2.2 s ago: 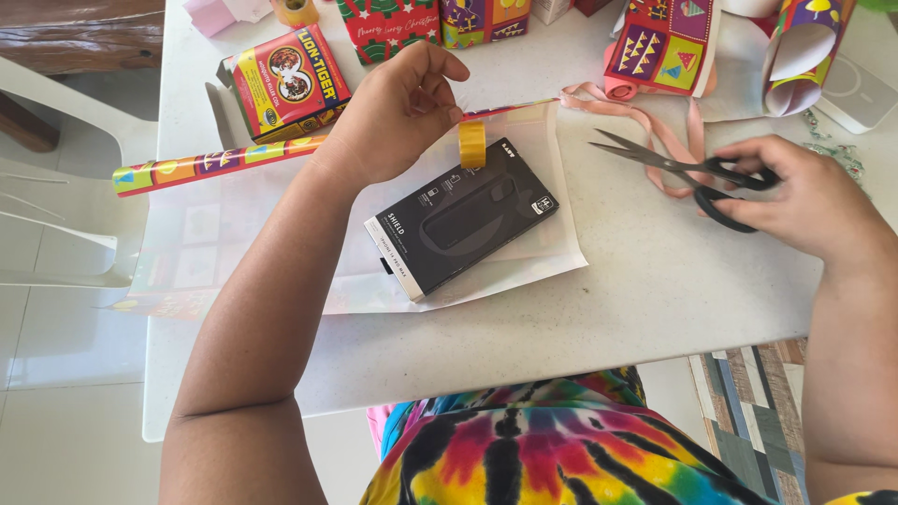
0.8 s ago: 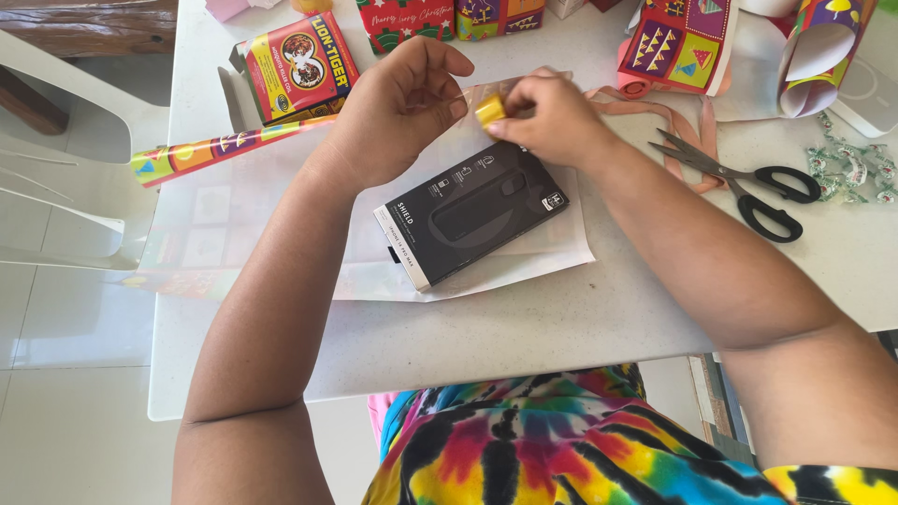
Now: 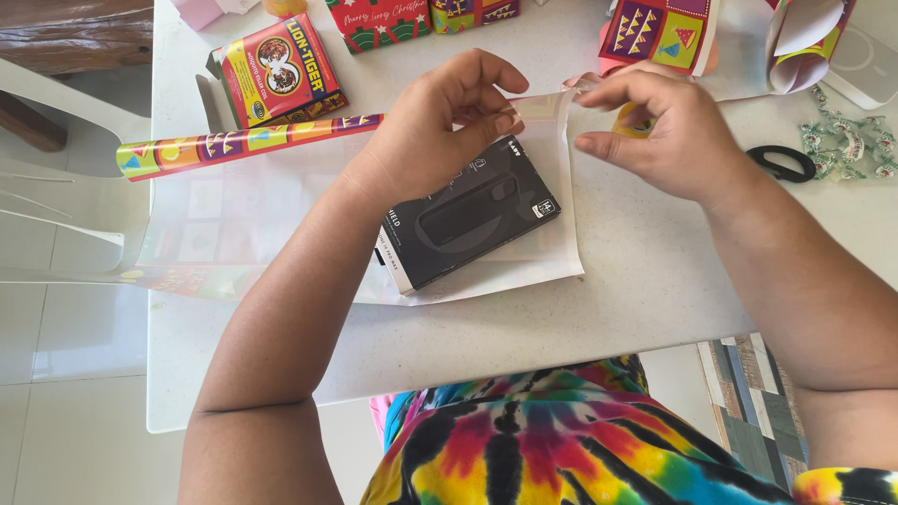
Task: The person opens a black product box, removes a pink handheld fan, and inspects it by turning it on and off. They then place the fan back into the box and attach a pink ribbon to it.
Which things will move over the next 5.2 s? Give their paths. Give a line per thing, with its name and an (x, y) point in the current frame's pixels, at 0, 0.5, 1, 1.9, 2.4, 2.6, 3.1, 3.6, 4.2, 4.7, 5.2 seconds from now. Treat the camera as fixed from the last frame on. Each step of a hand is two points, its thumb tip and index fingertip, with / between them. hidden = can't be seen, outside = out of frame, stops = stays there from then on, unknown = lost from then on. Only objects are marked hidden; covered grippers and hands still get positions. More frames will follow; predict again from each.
black phone case box with sliding tray: (470, 217) (470, 217) (470, 217) (478, 228) (471, 216) (474, 192) (464, 182) (458, 183) (485, 209) (487, 244) (518, 211)
strip of clear tape: (516, 121) (538, 121) (545, 127) (550, 212) (579, 207) (639, 199) (637, 159) (625, 131) (613, 106) (655, 79) (589, 122)
long curled sheet of birthday wrapping paper: (337, 210) (337, 210) (337, 210) (337, 210) (337, 210) (367, 168) (358, 146) (360, 162) (298, 216) stops
left hand: (512, 121)/(514, 88) (537, 121)/(541, 82) (534, 155)/(527, 105) (502, 235)/(481, 150) (509, 182)/(495, 128) (500, 170)/(496, 100) (484, 154)/(481, 91) (483, 143)/(476, 91) (457, 206)/(423, 164) (453, 231)/(427, 205) (480, 211)/(462, 155)
right hand: (581, 148)/(587, 112) (547, 135)/(551, 124) (566, 134)/(575, 129) (565, 214)/(555, 211) (593, 210)/(578, 205) (662, 196)/(639, 186) (674, 167)/(640, 133) (602, 96)/(575, 84) (630, 116)/(600, 103) (670, 90)/(642, 66) (599, 134)/(618, 115)

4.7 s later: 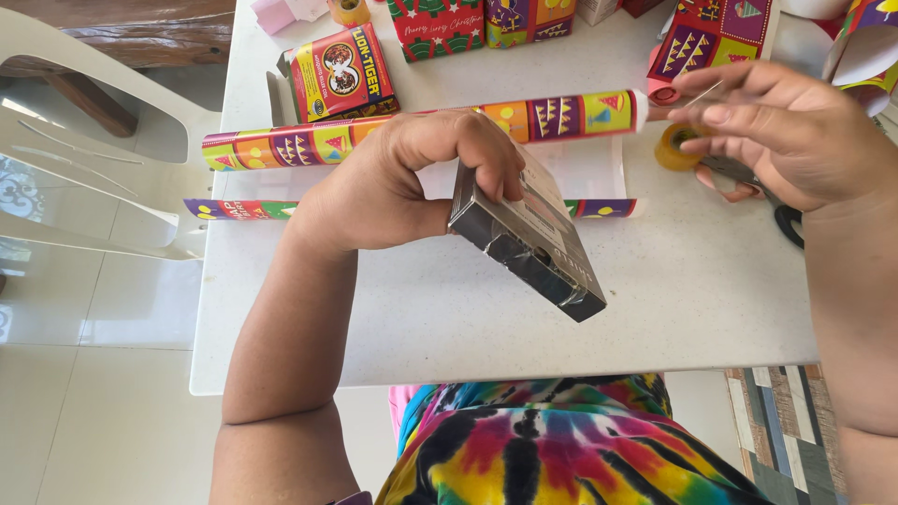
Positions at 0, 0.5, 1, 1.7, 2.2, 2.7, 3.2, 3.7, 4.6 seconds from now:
black phone case box with sliding tray: (530, 236) (558, 211) (557, 195) (553, 198) (554, 196) (544, 196) (542, 208) stops
strip of clear tape: (697, 101) (636, 130) (565, 133) (576, 123) (576, 129) (573, 127) (576, 133) (575, 143) (576, 135)
left hand: (496, 224)/(477, 195) (520, 210)/(508, 156) (541, 177)/(533, 111) (561, 178)/(542, 69) (565, 178)/(550, 72) (562, 168)/(546, 72) (555, 186)/(580, 110) (549, 189)/(554, 128) (554, 185)/(549, 122)
right hand: (712, 112)/(685, 88) (644, 142)/(665, 124) (582, 135)/(589, 125) (610, 122)/(604, 108) (611, 142)/(599, 113) (595, 170)/(596, 135) (599, 173)/(616, 129) (588, 148)/(611, 135) (619, 127)/(610, 137)

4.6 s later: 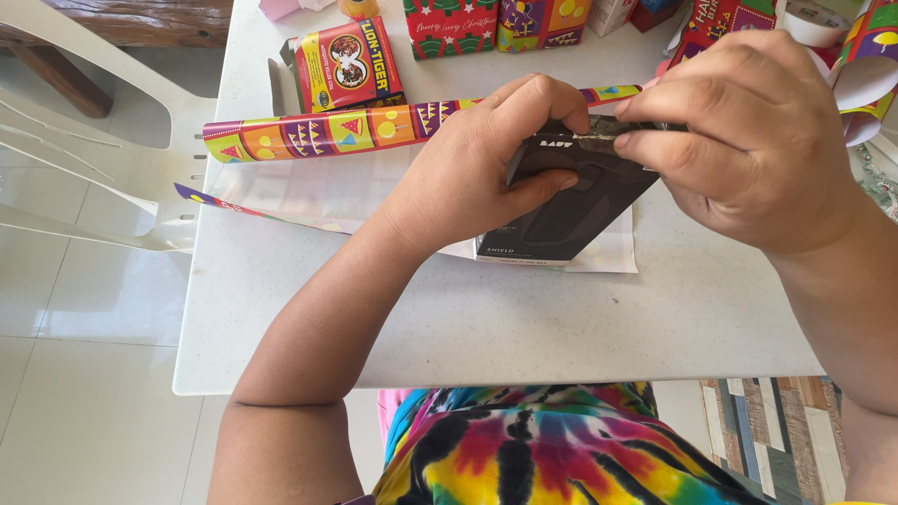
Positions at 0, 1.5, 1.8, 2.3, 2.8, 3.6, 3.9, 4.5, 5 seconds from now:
black phone case box with sliding tray: (572, 203) (567, 204) (567, 204) (557, 208) (607, 164) (610, 119) (608, 118) (634, 125) (639, 111)
left hand: (569, 186)/(572, 123) (570, 187)/(568, 131) (579, 149)/(554, 121) (568, 147)/(565, 136) (447, 220)/(447, 185) (475, 201)/(469, 139) (457, 180)/(470, 132) (503, 169)/(514, 148) (500, 138)/(480, 100)
right hand: (637, 132)/(631, 140) (588, 156)/(607, 111) (581, 163)/(603, 115) (570, 158)/(591, 123) (671, 125)/(676, 77) (724, 101)/(737, 55) (698, 116)/(722, 80) (715, 89)/(726, 79) (754, 82)/(725, 56)

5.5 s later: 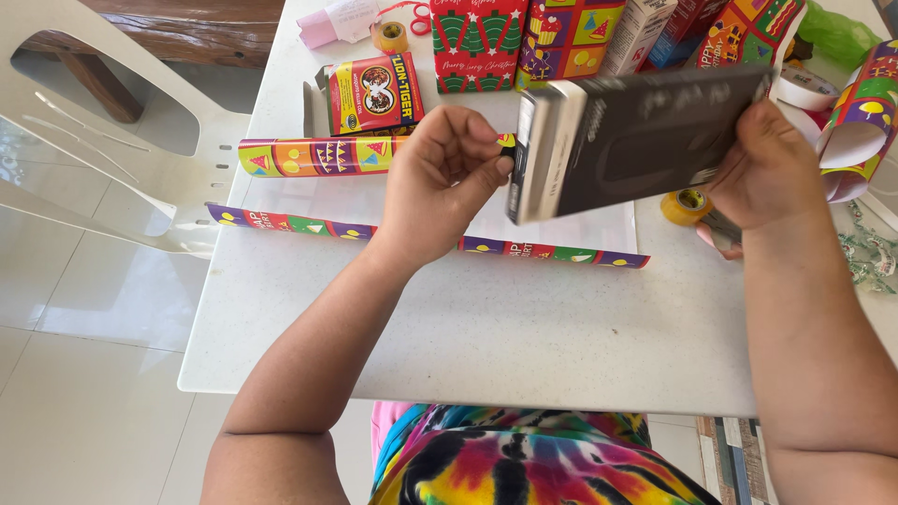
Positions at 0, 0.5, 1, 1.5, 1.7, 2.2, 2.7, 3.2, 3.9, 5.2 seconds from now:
black phone case box with sliding tray: (638, 143) (706, 110) (707, 91) (713, 84) (747, 83) (788, 105) (669, 122) (603, 151) (581, 137) (581, 137)
left hand: (505, 164)/(487, 139) (555, 214)/(562, 180) (594, 230)/(542, 153) (625, 226)/(616, 214) (630, 263)/(624, 249) (651, 353)/(643, 331) (631, 387)/(617, 364) (598, 360)/(584, 342) (605, 323)/(584, 297) (516, 188)/(512, 176)
right hand: (760, 107)/(722, 103) (892, 115)/(774, 18) (855, 79)/(672, 38) (824, 67)/(665, 57) (842, 59)/(687, 47) (878, 56)/(736, 42) (709, 78)/(647, 74) (621, 161)/(612, 147) (770, 173)/(763, 162) (693, 162)/(696, 113)

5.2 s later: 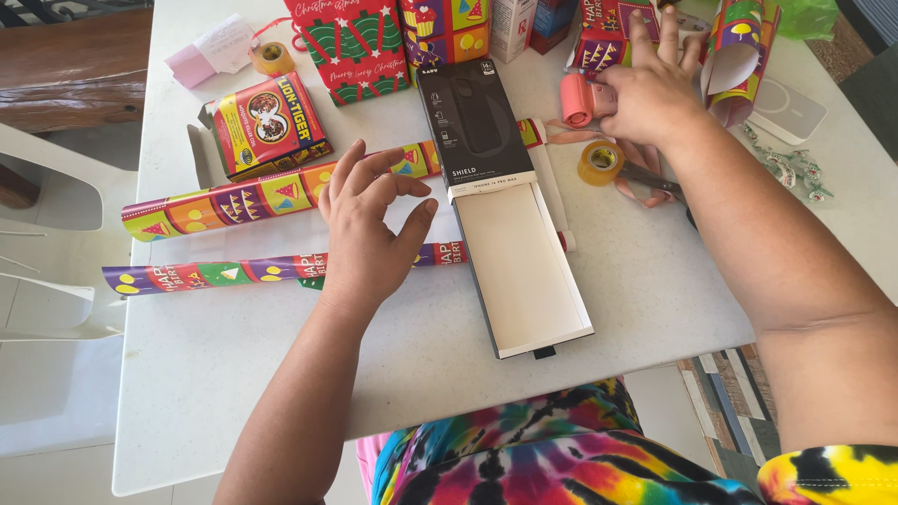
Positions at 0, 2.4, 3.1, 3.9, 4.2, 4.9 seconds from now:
pink handheld fan with strap: (586, 100) (595, 49) (518, 179) (511, 194) (500, 194) (514, 191)
left hand: (430, 207)/(423, 195) (441, 210)/(433, 184) (497, 248)/(484, 230) (520, 261)/(501, 234) (485, 254)/(517, 220) (465, 217)/(496, 200)
right hand: (608, 131)/(598, 84) outside (557, 142)/(492, 134) (526, 201)/(524, 147) (528, 206)/(504, 172) (553, 198)/(518, 173)

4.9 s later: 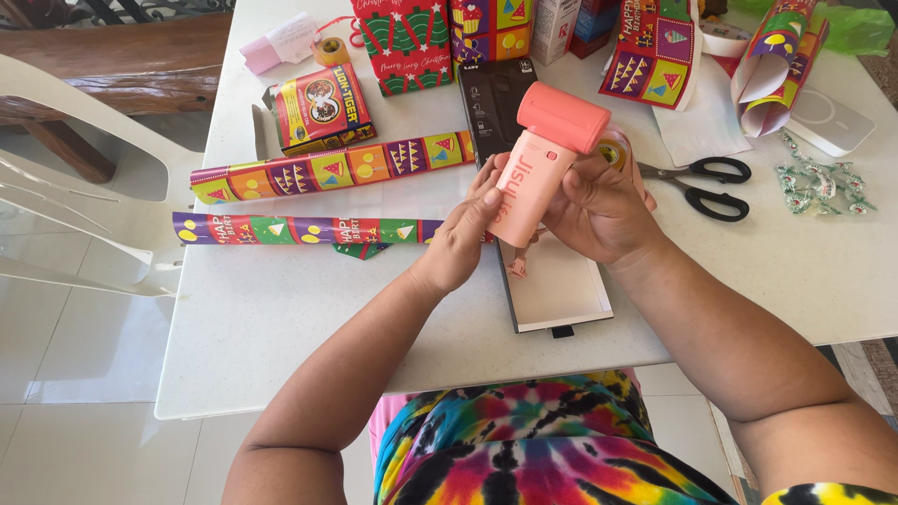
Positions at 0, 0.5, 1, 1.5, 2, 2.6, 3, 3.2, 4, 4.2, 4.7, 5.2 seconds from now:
pink handheld fan with strap: (542, 161) (547, 164) (545, 161) (545, 160) (531, 155) (520, 149) (546, 153) (541, 154) (601, 112) stops
left hand: (495, 189)/(525, 181) (539, 230)/(539, 232) (505, 209)/(529, 190) (529, 219)/(548, 226) (529, 216)/(514, 199) (506, 204)/(537, 173) (520, 204)/(525, 201) (522, 206)/(516, 195) (394, 78)/(414, 18) (409, 56)/outside (415, 60)/(433, 0) (413, 64)/(433, 8)
right hand: (577, 172)/(547, 150) (571, 170)/(532, 144) (583, 163)/(537, 138) (576, 158)/(539, 133) (562, 156)/(525, 148) (566, 177)/(536, 143) (570, 181)/(536, 143) (557, 178)/(534, 145) (569, 138)/(628, 102) (569, 140)/(629, 105) (567, 141)/(628, 107) (574, 141)/(611, 106)

